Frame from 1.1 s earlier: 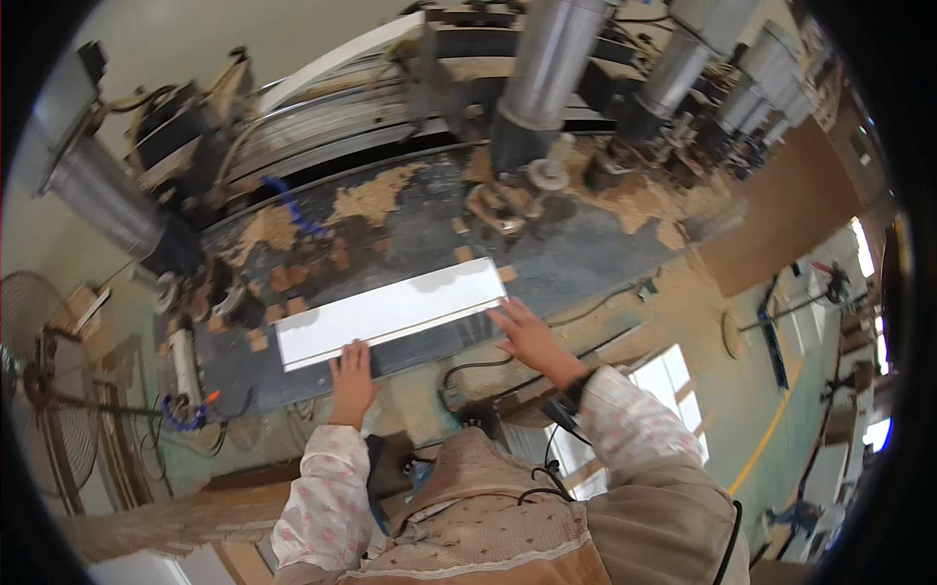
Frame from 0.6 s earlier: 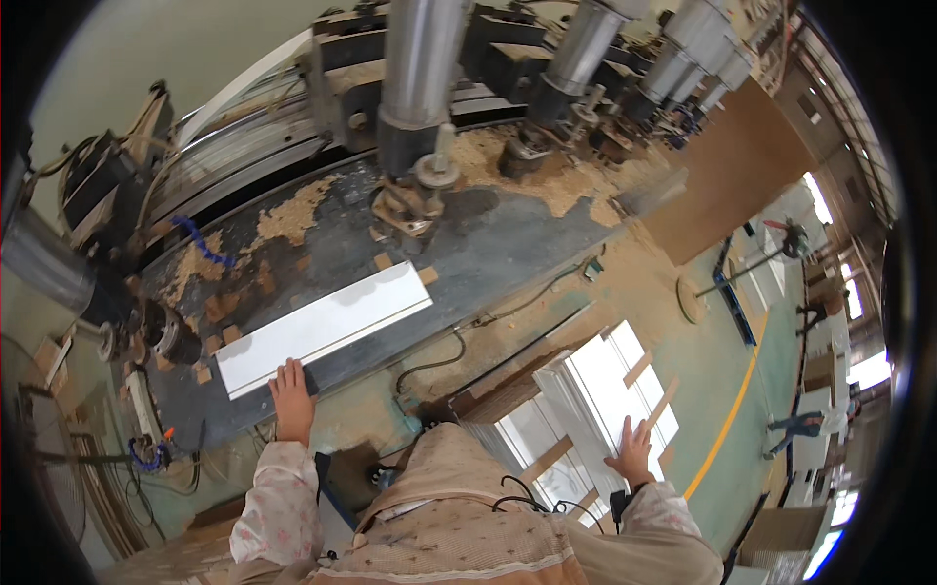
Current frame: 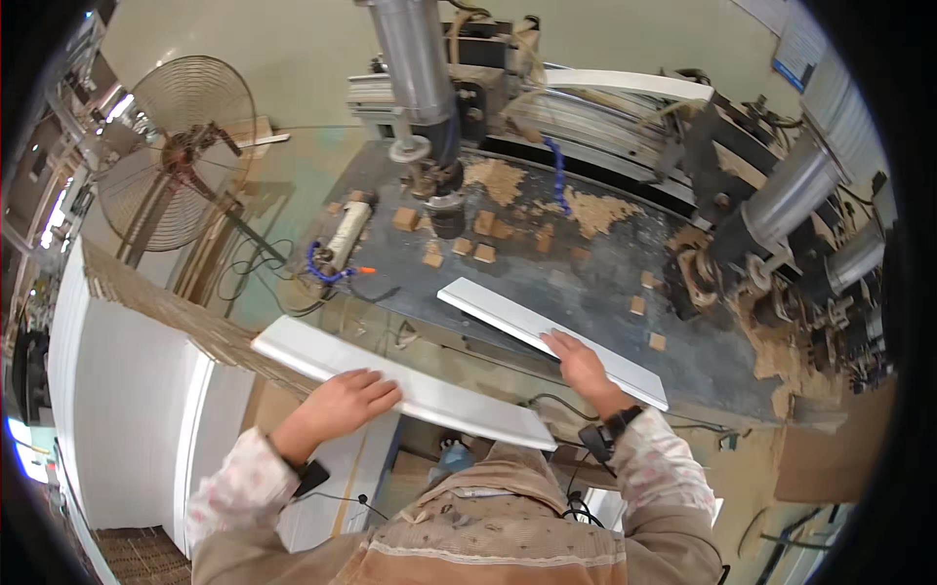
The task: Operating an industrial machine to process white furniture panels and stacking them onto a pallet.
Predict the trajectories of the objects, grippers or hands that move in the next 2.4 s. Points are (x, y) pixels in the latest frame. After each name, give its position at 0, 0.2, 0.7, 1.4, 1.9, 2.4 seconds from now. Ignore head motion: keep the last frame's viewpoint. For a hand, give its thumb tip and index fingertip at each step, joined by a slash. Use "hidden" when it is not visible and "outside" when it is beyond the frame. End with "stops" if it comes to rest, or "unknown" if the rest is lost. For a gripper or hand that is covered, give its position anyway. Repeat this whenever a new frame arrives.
long white furniture panel: (403, 388) (314, 413) (174, 461) (189, 401) stops
long white furniture panel: (553, 338) (534, 317) (532, 297) (540, 302) (562, 308) (559, 308)
left hand: (376, 407)/(394, 392) (260, 458)/(264, 441) (184, 531)/(173, 515) (215, 458)/(199, 441) (483, 367)/(494, 337) (507, 358)/(520, 314)
right hand: (569, 360)/(546, 337) (536, 345)/(523, 324) (538, 324)/(526, 303) (524, 318)/(516, 301) (574, 351)/(579, 321) (620, 578)/(673, 558)

